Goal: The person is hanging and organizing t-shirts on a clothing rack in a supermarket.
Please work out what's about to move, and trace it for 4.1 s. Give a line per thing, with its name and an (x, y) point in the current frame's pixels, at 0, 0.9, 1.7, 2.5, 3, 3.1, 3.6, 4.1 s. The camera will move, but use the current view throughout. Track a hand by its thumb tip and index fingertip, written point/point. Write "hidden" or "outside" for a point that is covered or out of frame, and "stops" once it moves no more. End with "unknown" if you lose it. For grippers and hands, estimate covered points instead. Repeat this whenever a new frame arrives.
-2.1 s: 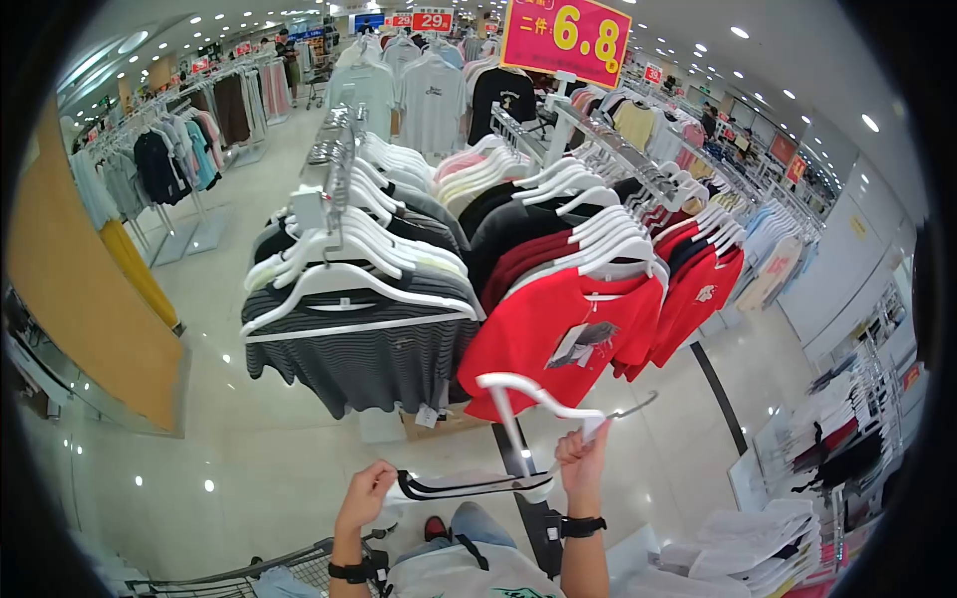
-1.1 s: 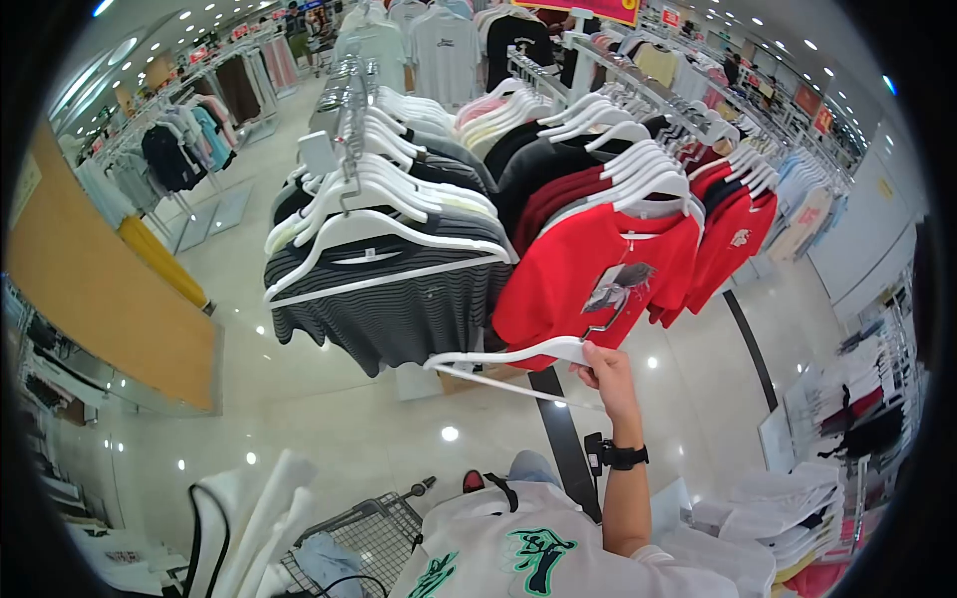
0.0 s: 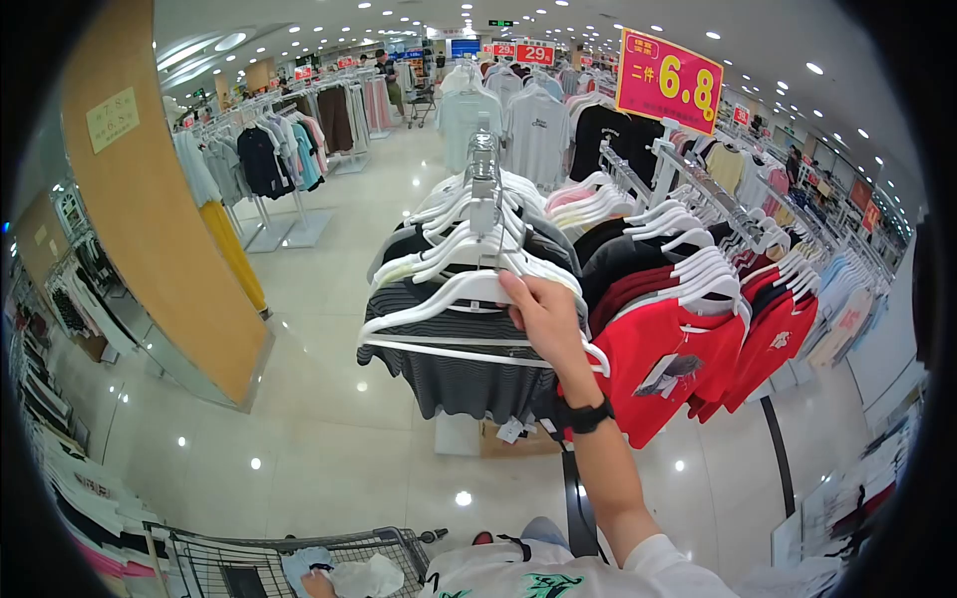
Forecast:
white t-shirt with black trim: (366, 576) hidden hidden (345, 555) stops
white plastic hanger: (478, 299) (501, 295) (486, 296) (444, 306) (443, 292) (444, 292) stops
dark striped t-shirt: (471, 374) (471, 374) (471, 374) (429, 352) (427, 343) (429, 344) (545, 382) (612, 438)
white plastic hanger: hidden hidden hidden (530, 290) (534, 294) (536, 294) (595, 275) (643, 387)
left hand: (300, 560)/(292, 564) (425, 306)/(410, 278) (509, 264)/(483, 239) (491, 269)/(474, 239) stops
right hand: (515, 275)/(515, 308) (482, 281)/(488, 299) (486, 288)/(494, 275) (545, 302)/(556, 289) (525, 309)/(539, 300) (529, 305)/(542, 297) (622, 336)/(625, 333) (671, 415)/(680, 423)

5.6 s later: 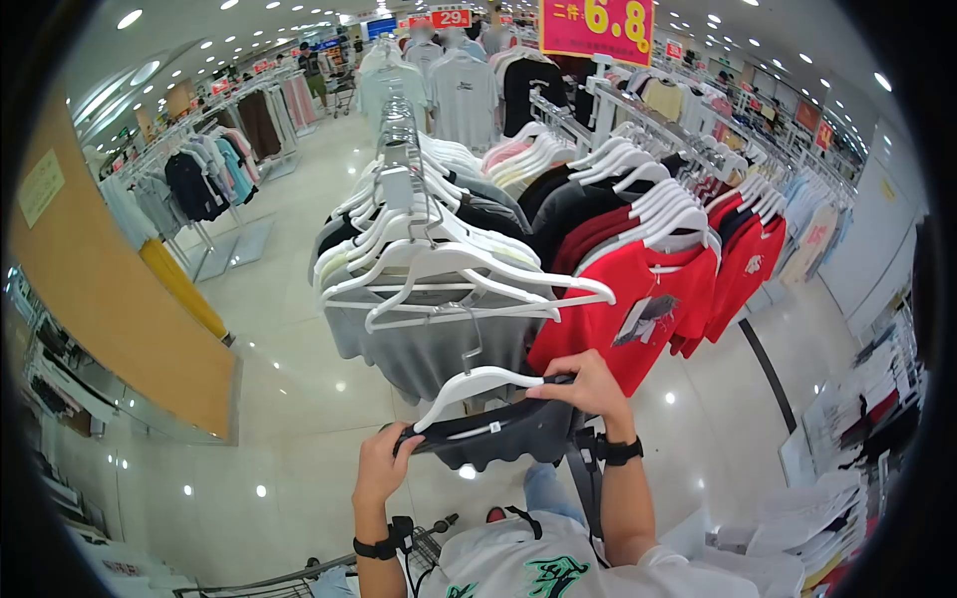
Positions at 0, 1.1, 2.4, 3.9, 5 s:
dark striped t-shirt: (501, 437) (457, 451) (399, 543) (417, 571) hidden
white plastic hanger: (481, 384) (462, 409) (461, 341) (405, 267) (415, 258)
left hand: (420, 437)/(411, 429) (394, 461)/(393, 449) (342, 554)/(341, 549) (372, 583)/(377, 583) (410, 266)/(383, 216)
right hand: (532, 389)/(547, 382) (454, 386)/(464, 392) (464, 287)/(467, 322) (382, 227)/(404, 254) (492, 278)/(473, 237)

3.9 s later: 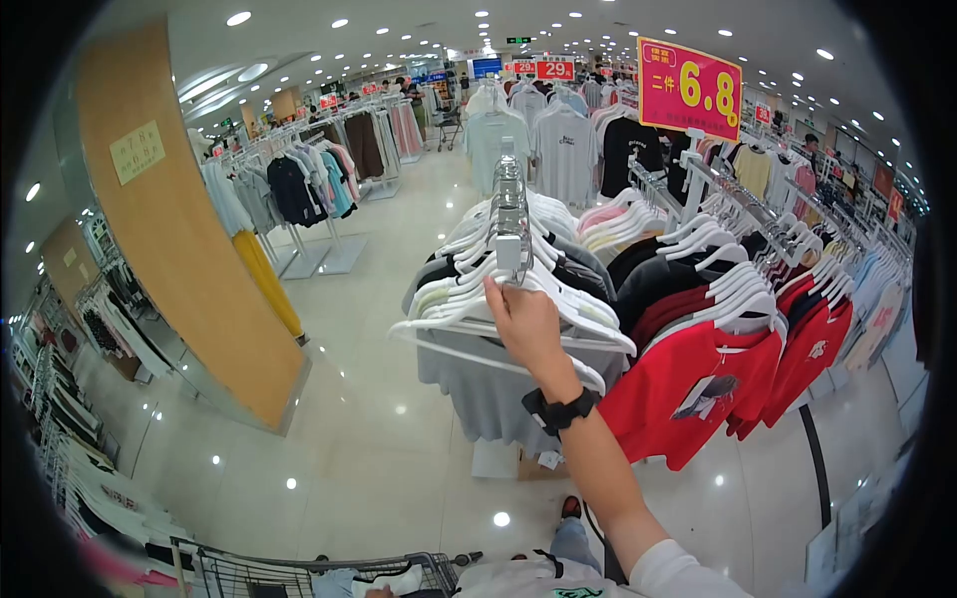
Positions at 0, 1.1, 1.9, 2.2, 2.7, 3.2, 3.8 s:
white plastic hanger: (501, 317) (522, 309) (510, 315) (514, 324) (513, 329) (517, 334) (526, 330)
gray t-shirt: (493, 396) (493, 396) (493, 396) (493, 396) (493, 396) (519, 405) (555, 400)
white plastic hanger: hidden hidden hidden hidden hidden (542, 302) (583, 266)
left hand: (379, 590)/(383, 592) (504, 316)/(488, 268) (530, 294)/(482, 271) (524, 294)/(497, 269) stops
right hand: (487, 279)/(501, 305) (574, 338)/(564, 300) (554, 361)/(558, 310) (553, 360)/(558, 312) (549, 350)/(563, 309) (568, 329)/(575, 319) (644, 315)/(646, 312)

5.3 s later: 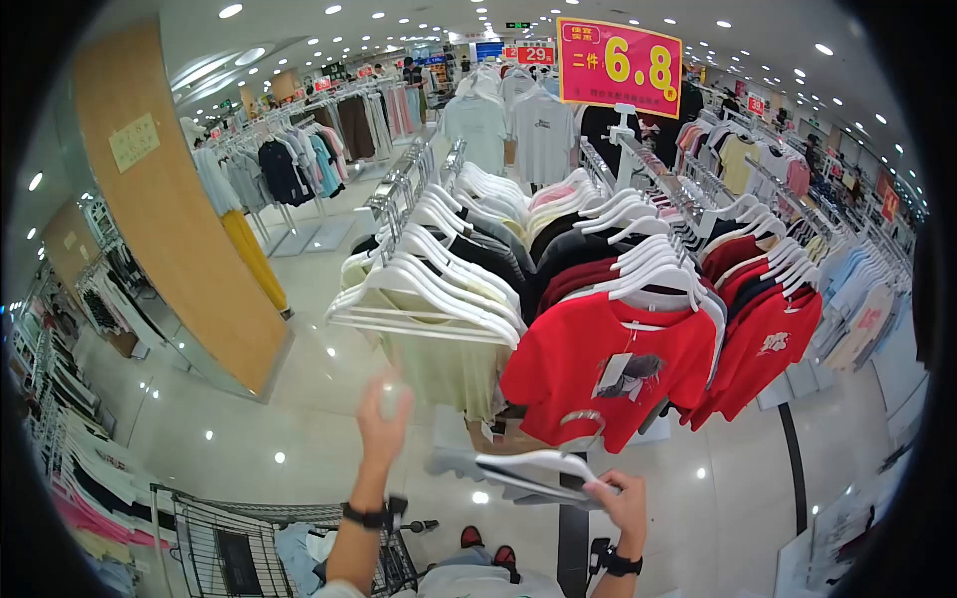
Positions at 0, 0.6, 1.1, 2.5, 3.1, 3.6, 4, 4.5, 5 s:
gray t-shirt: (508, 475) (486, 517) (490, 522) (427, 539) (277, 590) (298, 587) (333, 566) hidden hidden
white plastic hanger: (550, 465) (499, 464) (509, 486) (648, 449) (535, 486) (478, 420) (406, 310) (389, 296) (385, 297)
left hand: (411, 392)/(393, 364) (438, 485)/(432, 476) (448, 500)/(449, 490) (362, 519)/(364, 523) (162, 590)/(153, 580) outside (271, 552)/(269, 552) (281, 460)/(272, 454) (368, 278)/(351, 249)
right hand: (584, 484)/(594, 484) (539, 479)/(552, 473) (521, 471)/(536, 476) (681, 450)/(653, 466) (581, 458)/(569, 478) (486, 412)/(496, 417) (414, 302)/(429, 315) (379, 277)/(401, 294) (382, 278)/(401, 291)

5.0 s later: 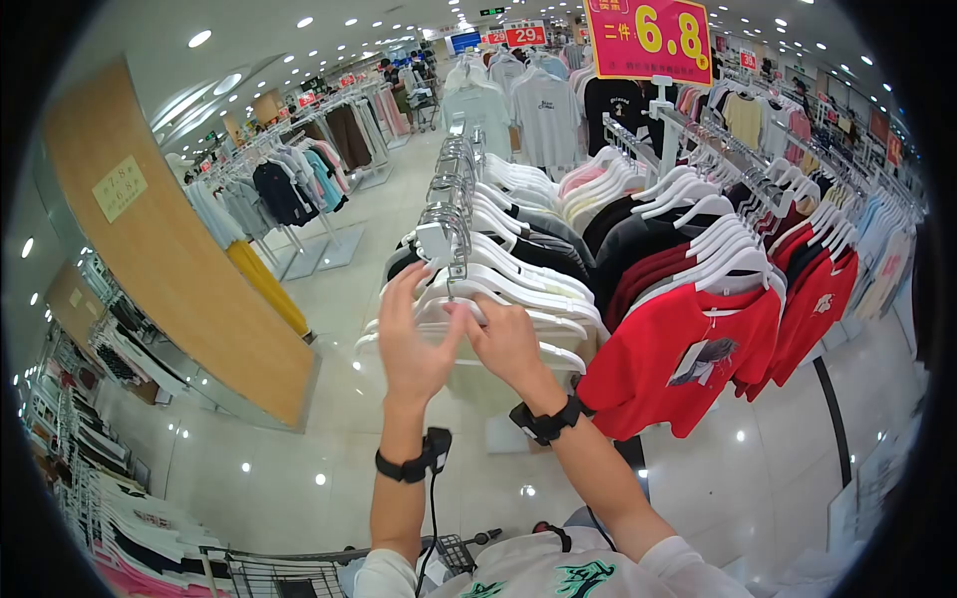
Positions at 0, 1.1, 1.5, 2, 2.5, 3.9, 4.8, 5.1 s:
white plastic hanger: (456, 326) (459, 311) (463, 307) (457, 306) (458, 305) (470, 306) stops
pale yellow-green t-shirt: (478, 389) (478, 389) (478, 389) (478, 389) (498, 383) (643, 449) (524, 463) (511, 466)
white plastic hanger: hidden hidden hidden (518, 278) (517, 283) (687, 405) (522, 417) (521, 441)
left hand: (440, 310)/(411, 276) (480, 273)/(447, 251) (485, 282)/(442, 257) (488, 283)/(446, 254) (484, 284)/(442, 254) (503, 278)/(451, 253) (461, 460)/(451, 457) (473, 472)/(463, 469)
right hand: (450, 304)/(471, 315) (535, 314)/(542, 283) (528, 316)/(529, 303) (538, 288)/(548, 275) (527, 301)/(537, 289) (736, 431)/(746, 426) (586, 424)/(594, 415) (519, 445)/(542, 431)

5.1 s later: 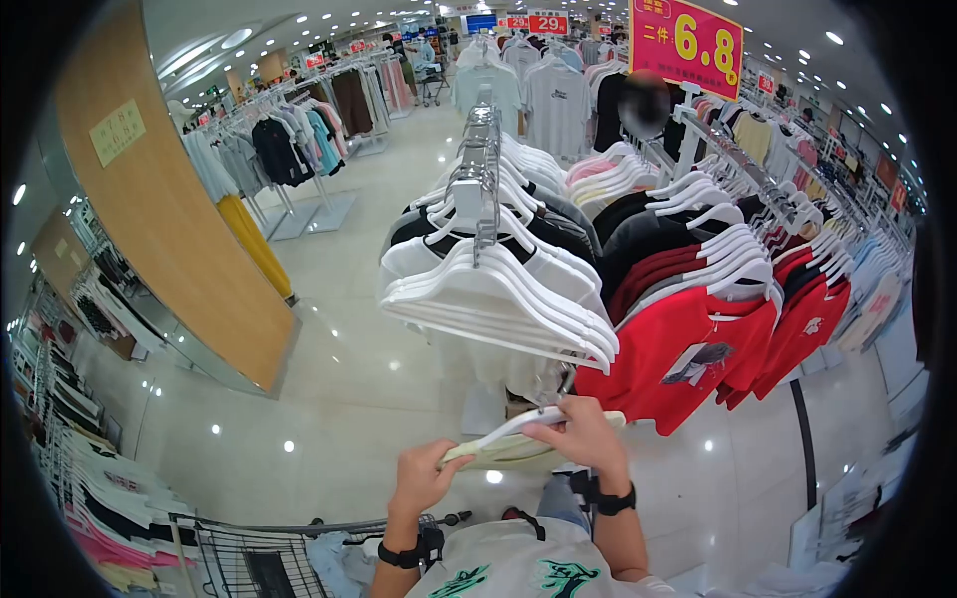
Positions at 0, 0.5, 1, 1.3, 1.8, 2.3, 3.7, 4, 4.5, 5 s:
pale yellow-green t-shirt: (508, 448) (532, 472) (573, 506) (566, 533) (455, 579) outside outside hidden hidden hidden
white plastic hanger: (523, 423) (529, 440) (621, 465) (634, 479) (682, 444) (649, 448) (463, 288) (455, 267) (458, 278) (469, 276)
left hand: (470, 452)/(458, 448) (480, 474)/(479, 465) (470, 489)/(466, 486) (476, 510)/(472, 508) (364, 578)/(374, 580) unknown
right hand: (524, 427)/(545, 414) (515, 425)/(535, 425) (645, 434)/(641, 457) (679, 448)/(660, 475) (705, 435)/(686, 453) (681, 436)/(661, 462) (463, 253)/(467, 274) (449, 249)/(454, 255) (458, 263)/(468, 255) (463, 283)/(471, 256)

